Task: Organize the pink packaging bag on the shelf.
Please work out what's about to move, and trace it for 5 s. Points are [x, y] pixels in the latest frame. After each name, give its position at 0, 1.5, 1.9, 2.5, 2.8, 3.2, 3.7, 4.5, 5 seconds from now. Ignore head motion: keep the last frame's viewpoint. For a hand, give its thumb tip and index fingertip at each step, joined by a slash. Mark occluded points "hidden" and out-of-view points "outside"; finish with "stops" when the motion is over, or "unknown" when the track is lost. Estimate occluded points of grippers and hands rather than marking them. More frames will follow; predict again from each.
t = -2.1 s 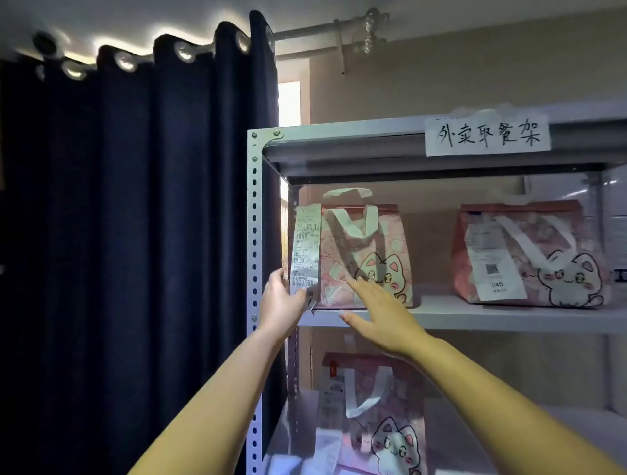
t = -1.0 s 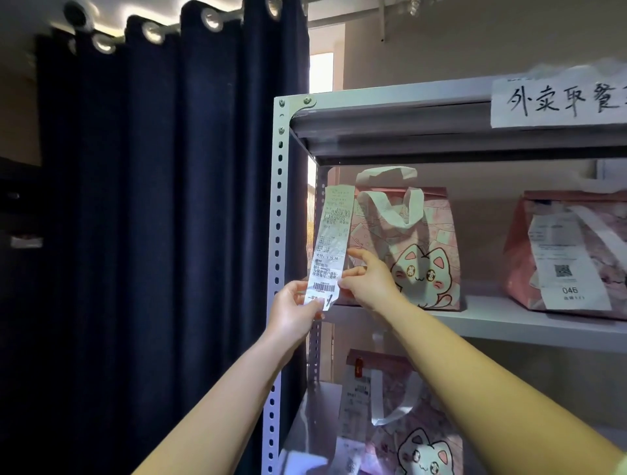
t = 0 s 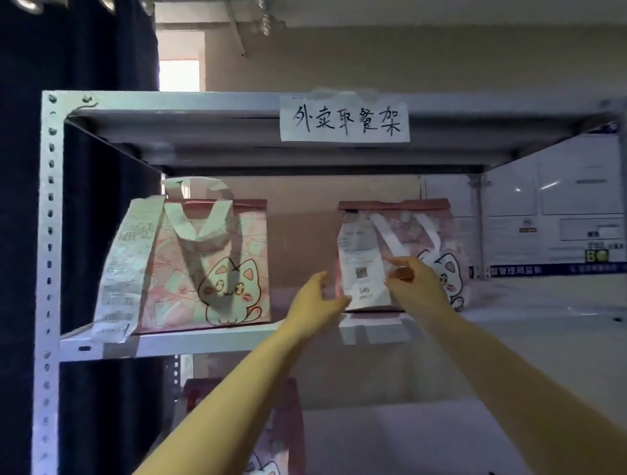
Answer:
long white receipt marked 3: [177, 446] [177, 446] [177, 446] [182, 468] outside outside outside outside outside
left hand: [349, 296]/[326, 270] [322, 363]/[312, 330] [233, 432]/[221, 405] outside outside outside outside outside outside
right hand: [386, 280]/[386, 261] [339, 375]/[329, 348] [251, 451]/[244, 425] [200, 474]/[194, 458] outside/[180, 460] outside/[180, 471] outside outside outside

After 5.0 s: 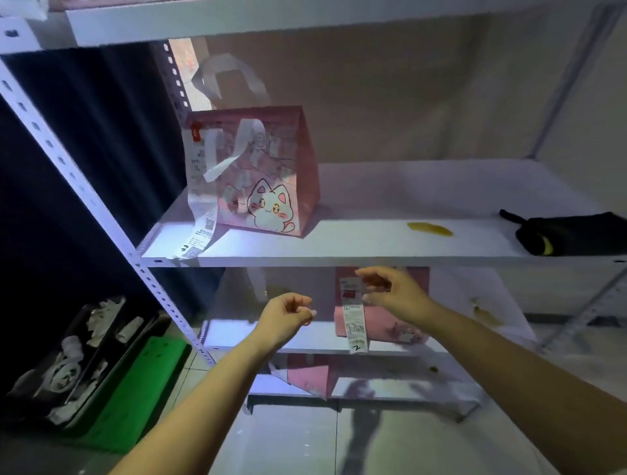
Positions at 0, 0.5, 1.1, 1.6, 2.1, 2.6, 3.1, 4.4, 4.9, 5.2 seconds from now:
left hand: [311, 311]/[310, 303] [344, 324]/[339, 313] [347, 337]/[343, 326] [349, 341]/[346, 329] [347, 348]/[341, 331] [336, 359]/[330, 344] [305, 375]/[298, 362] [273, 376]/[273, 383] [272, 384]/[275, 387] [275, 389]/[273, 385]
right hand: [363, 300]/[355, 274] [368, 318]/[368, 299] [361, 329]/[355, 312] [360, 333]/[358, 316] [357, 340]/[357, 319] [354, 359]/[354, 348] [332, 379]/[328, 371] [307, 381]/[305, 372] [293, 392]/[289, 386] [293, 395]/[289, 389]

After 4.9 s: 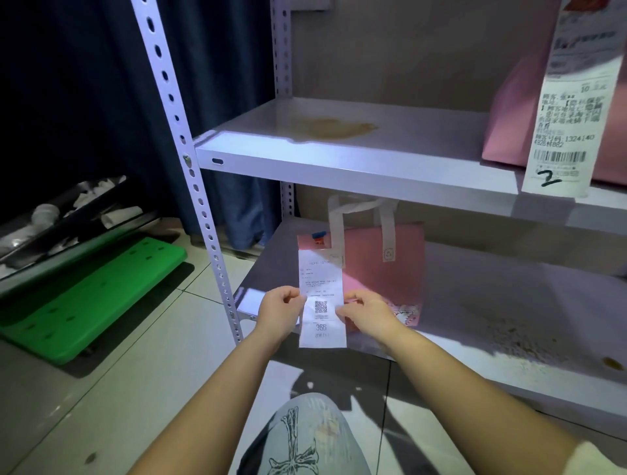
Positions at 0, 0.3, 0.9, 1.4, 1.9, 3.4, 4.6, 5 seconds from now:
plain pink bag with long receipt marked 2: [568, 98] [568, 98] [568, 98] [568, 98] [599, 106] outside hidden hidden
left hand: [305, 294]/[309, 301] [311, 301]/[308, 295] [405, 226]/[411, 192] [583, 87]/[523, 41] [564, 110]/[535, 79] unknown
right hand: [343, 315]/[337, 305] [346, 318]/[337, 308] [443, 262]/[428, 225] outside outside unknown

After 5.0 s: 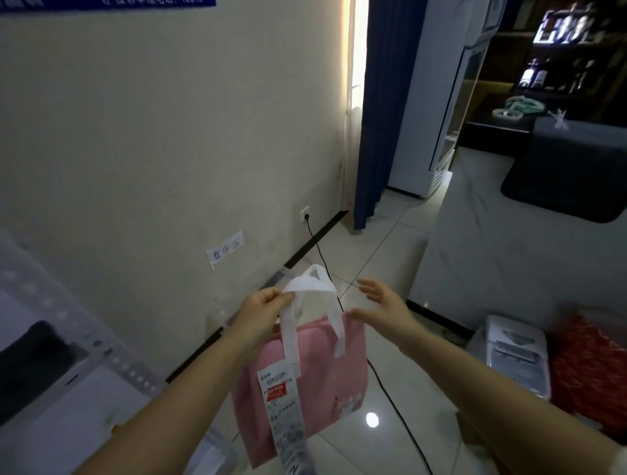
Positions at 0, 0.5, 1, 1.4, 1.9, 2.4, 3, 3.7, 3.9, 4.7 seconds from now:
plain pink bag with long receipt marked 2: [304, 382] [302, 280] [304, 239] [275, 237] [262, 270] [269, 295] [273, 304] stops
left hand: [292, 294]/[296, 305] [288, 228]/[291, 232] [279, 214]/[278, 215] [261, 214]/[262, 204] [248, 254]/[248, 254] [261, 290]/[251, 282] [250, 246]/[242, 248] [230, 225]/[214, 229] [233, 238]/[212, 239] [148, 381]/[82, 391]
right hand: [344, 312]/[355, 281] [299, 236]/[300, 238] [286, 206]/[285, 210] [274, 214]/[272, 212] [258, 248]/[254, 251] [264, 278]/[258, 275] [255, 245]/[250, 247] [247, 224]/[231, 217] [243, 235]/[224, 233] [157, 349]/[105, 374]

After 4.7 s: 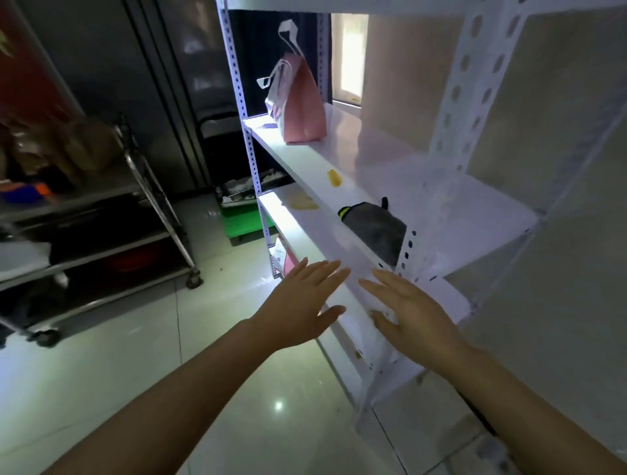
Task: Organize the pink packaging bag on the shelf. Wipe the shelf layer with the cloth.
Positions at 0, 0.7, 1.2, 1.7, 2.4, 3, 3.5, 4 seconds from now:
black and yellow cloth: [375, 230] [375, 230] [375, 230] [375, 230] [375, 230] [405, 232] [335, 192] [346, 174]
left hand: [344, 305]/[348, 265] [261, 196]/[269, 165] [297, 174]/[312, 157] [301, 163]/[318, 157] [301, 163]/[321, 158] [303, 167]/[324, 161] [304, 167]/[327, 154] [308, 157]/[324, 154]
right hand: [369, 312]/[359, 278] [293, 184]/[295, 156] [338, 179]/[346, 159] [324, 177]/[338, 160] [327, 208]/[356, 199] [373, 206]/[397, 207] [303, 173]/[336, 178] [325, 164]/[341, 157]

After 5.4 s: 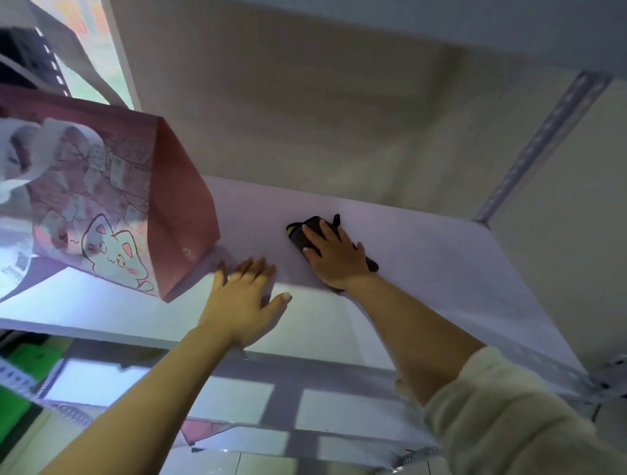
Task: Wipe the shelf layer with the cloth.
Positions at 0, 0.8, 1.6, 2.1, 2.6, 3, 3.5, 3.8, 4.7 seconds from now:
black and yellow cloth: [328, 250] [378, 270] [386, 243] [428, 321] [439, 290] [481, 274] [443, 246] [462, 285] [351, 302]
left hand: [287, 291]/[274, 261] [284, 274]/[273, 254] [303, 281]/[297, 258] [363, 292]/[356, 281] [382, 302]/[372, 272] [383, 301]/[371, 268] [380, 305]/[364, 277] [373, 300]/[355, 282] [253, 308]/[257, 289]
right hand: [306, 247]/[305, 226] [353, 275]/[355, 247] [361, 238]/[373, 222] [405, 324]/[416, 291] [411, 291]/[419, 263] [464, 275]/[470, 253] [426, 252]/[425, 229] [448, 295]/[447, 265] [328, 303]/[336, 274]

